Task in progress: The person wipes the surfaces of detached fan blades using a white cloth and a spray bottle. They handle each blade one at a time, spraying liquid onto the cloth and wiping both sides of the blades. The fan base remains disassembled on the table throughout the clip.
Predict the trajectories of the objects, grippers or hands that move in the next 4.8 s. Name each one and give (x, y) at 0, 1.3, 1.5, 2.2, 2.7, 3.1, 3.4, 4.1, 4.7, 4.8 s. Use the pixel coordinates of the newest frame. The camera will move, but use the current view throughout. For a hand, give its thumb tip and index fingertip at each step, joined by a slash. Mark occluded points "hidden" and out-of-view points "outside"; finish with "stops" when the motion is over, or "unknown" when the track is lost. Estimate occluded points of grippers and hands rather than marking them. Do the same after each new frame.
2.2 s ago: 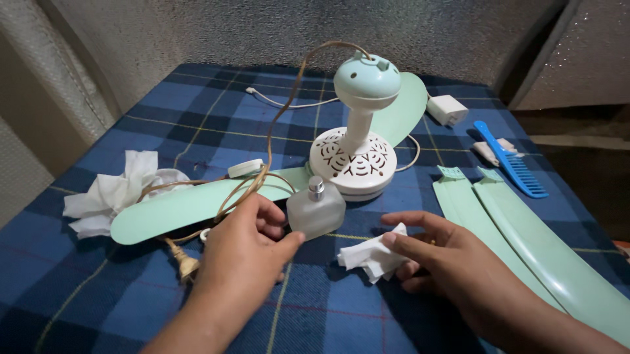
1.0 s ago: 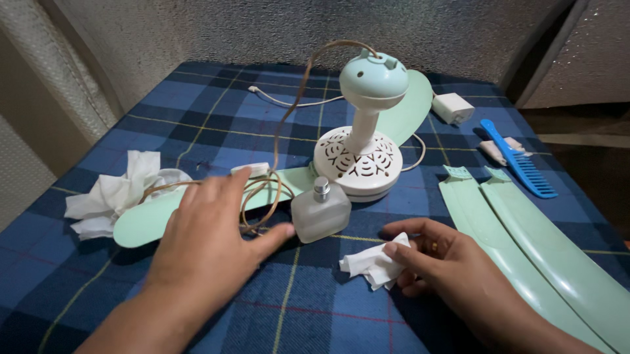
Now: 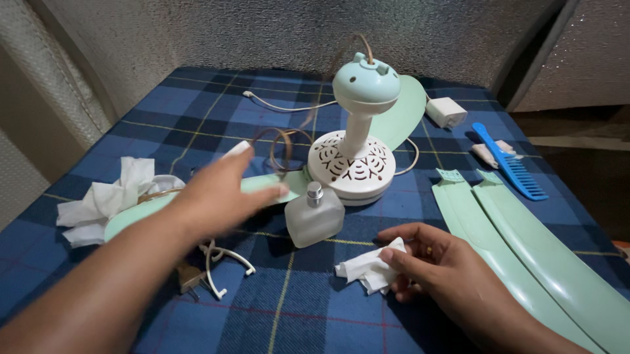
mint and white mini ceiling fan: (351, 160) (353, 160) (357, 161) (368, 160) (350, 148) (367, 153) (366, 174) stops
frosted glass spray bottle: (314, 217) (323, 238) (334, 248) (414, 228) (433, 246) (445, 253) (454, 230) (362, 242) (338, 264) (346, 264)
small folded white wipe: (372, 267) (343, 262) (359, 278) (426, 262) (444, 280) (459, 289) (457, 268) (429, 269) (427, 277) (427, 281)
brown power cord with switch and plug: (241, 152) (230, 169) stops
left hand: (284, 191)/(248, 145) (302, 231)/(260, 208) (309, 239)/(267, 209) (327, 215)/(327, 212) (347, 213)/(336, 203) (367, 228)/(339, 215) (392, 246)/(380, 235) (356, 231)/(346, 210) (339, 244)/(348, 232) (351, 254)/(351, 216)
right hand: (386, 252)/(386, 248) (318, 260)/(330, 215) (336, 263)/(351, 232) (419, 240)/(441, 228) (441, 261)/(456, 244) (453, 270)/(470, 251) (465, 243)/(480, 231) (441, 252)/(435, 238) (417, 291)/(420, 278) (411, 299)/(416, 278)

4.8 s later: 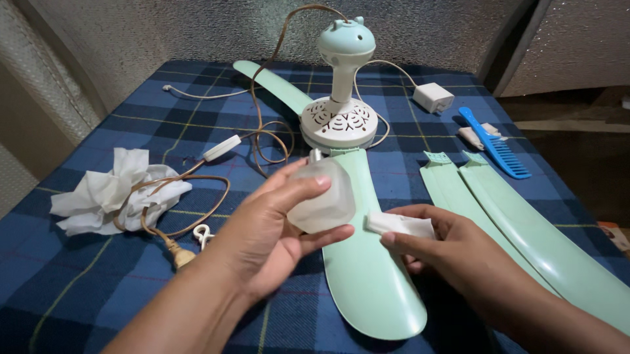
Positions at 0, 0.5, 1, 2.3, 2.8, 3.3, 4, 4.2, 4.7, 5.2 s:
frosted glass spray bottle: (321, 195) (301, 203) (314, 178) (318, 180) (278, 170) (241, 169) (240, 174) stops
small folded white wipe: (400, 226) (400, 232) (400, 231) (399, 233) (401, 232) (401, 235) (408, 216) (409, 202) (341, 189) (337, 224)
left hand: (321, 175)/(326, 158) (310, 195)/(299, 156) (348, 182)/(327, 150) (344, 191)/(332, 157) (297, 175)/(281, 145) (256, 168)/(226, 133) (352, 193)/(353, 174) (407, 218)/(413, 192) (335, 192)/(330, 185) (363, 256)/(360, 213)
right hand: (384, 240)/(392, 228) (385, 248)/(393, 233) (386, 248)/(391, 233) (384, 247)/(388, 234) (385, 248)/(391, 233) (387, 249)/(394, 236) (404, 215)/(398, 206) (426, 186)/(398, 185) (387, 218)/(387, 203) (394, 240)/(380, 232)

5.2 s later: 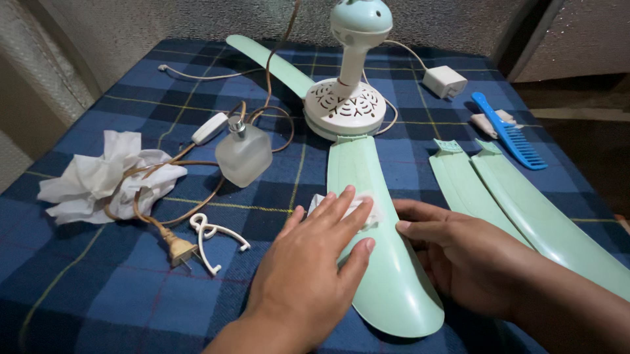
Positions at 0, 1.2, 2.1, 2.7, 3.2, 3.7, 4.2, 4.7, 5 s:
small folded white wipe: (344, 208) (343, 168) (377, 191) (356, 149) (341, 156) (384, 202) (390, 196) (391, 185) (434, 239)
left hand: (371, 242)/(368, 198) (374, 200)/(358, 155) (403, 239)/(384, 192) (376, 179)/(370, 141) (369, 192)/(350, 149) (420, 254)/(391, 192) (409, 244)/(400, 188) (417, 240)/(399, 176) (463, 320)/(448, 232)
right hand: (402, 226)/(386, 218) (397, 221)/(383, 212) (403, 219)/(391, 212) (401, 225)/(392, 218) (404, 236)/(397, 229) (423, 214)/(406, 218) (442, 211)/(417, 223) (461, 207)/(425, 209) (463, 209)/(425, 220)

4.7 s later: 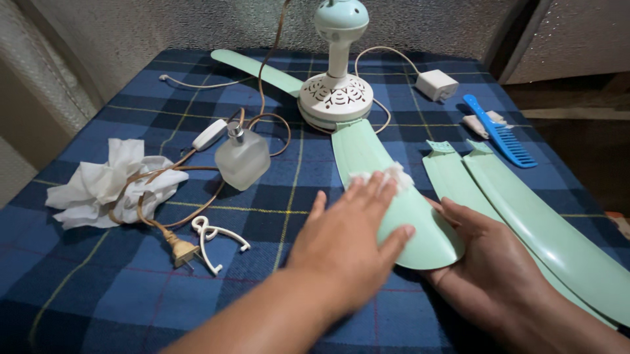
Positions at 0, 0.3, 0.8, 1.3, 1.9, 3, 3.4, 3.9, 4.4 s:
small folded white wipe: (382, 180) (422, 229) (428, 221) (377, 158) (341, 131) (365, 126) (360, 126) (353, 127) (351, 126)
left hand: (407, 230)/(389, 172) (450, 303)/(435, 221) (434, 287)/(436, 221) (397, 195)/(389, 148) (366, 155)/(348, 123) (383, 153)/(370, 121) (379, 153)/(365, 122) (370, 154)/(355, 123) (372, 145)/(355, 117)
right hand: (448, 199)/(416, 204) (451, 202)/(417, 214) (457, 205)/(419, 213) (441, 210)/(417, 214) (440, 207)/(414, 208) (435, 205)/(407, 199) (433, 206)/(404, 202) (438, 208)/(412, 205) (441, 210)/(415, 209)

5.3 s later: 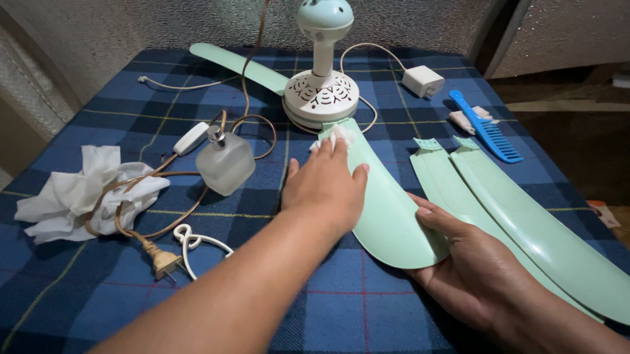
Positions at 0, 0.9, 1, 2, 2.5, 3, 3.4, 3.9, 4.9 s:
small folded white wipe: (332, 140) (360, 149) (359, 147) (368, 152) (393, 206) (367, 145) (348, 148) (379, 191) (304, 159)
left hand: (363, 165)/(337, 131) (376, 172)/(365, 139) (376, 173)/(362, 141) (379, 173)/(373, 147) (411, 250)/(398, 203) (369, 164)/(371, 142) (365, 175)/(351, 140) (403, 237)/(376, 188) (268, 158)/(304, 158)
right hand: (424, 208)/(403, 207) (421, 201)/(394, 197) (425, 206)/(400, 203) (433, 213)/(406, 211) (427, 213)/(404, 207) (432, 211)/(405, 211) (425, 205)/(400, 201) (425, 205)/(398, 201) (447, 226)/(435, 230)

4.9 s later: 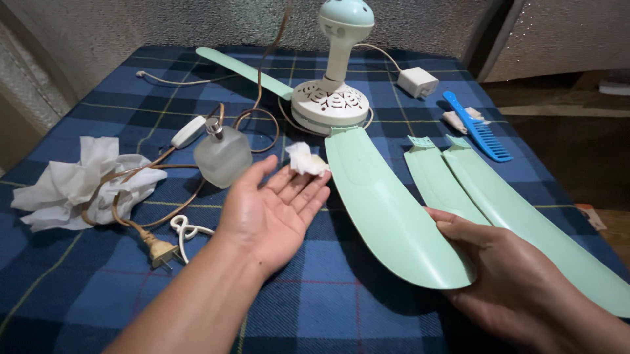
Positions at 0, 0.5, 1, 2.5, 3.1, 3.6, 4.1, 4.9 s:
mint and white mini ceiling fan: (331, 101) (328, 106) (339, 102) (353, 99) (338, 101) (343, 101) (338, 101) (335, 92)
left hand: (272, 158)/(307, 159) (275, 166)/(298, 172) (280, 148)/(290, 157) (347, 115)/(304, 83) (347, 87)/(353, 97) (354, 86)/(355, 96) (336, 84)/(338, 97) (331, 78)/(308, 92)
right hand: (449, 229)/(436, 233) (408, 180)/(394, 196) (409, 173)/(407, 169) (388, 128)/(396, 146) (336, 116)/(361, 165) (332, 130)/(372, 171) (333, 121)/(375, 161) (341, 127)/(376, 153)

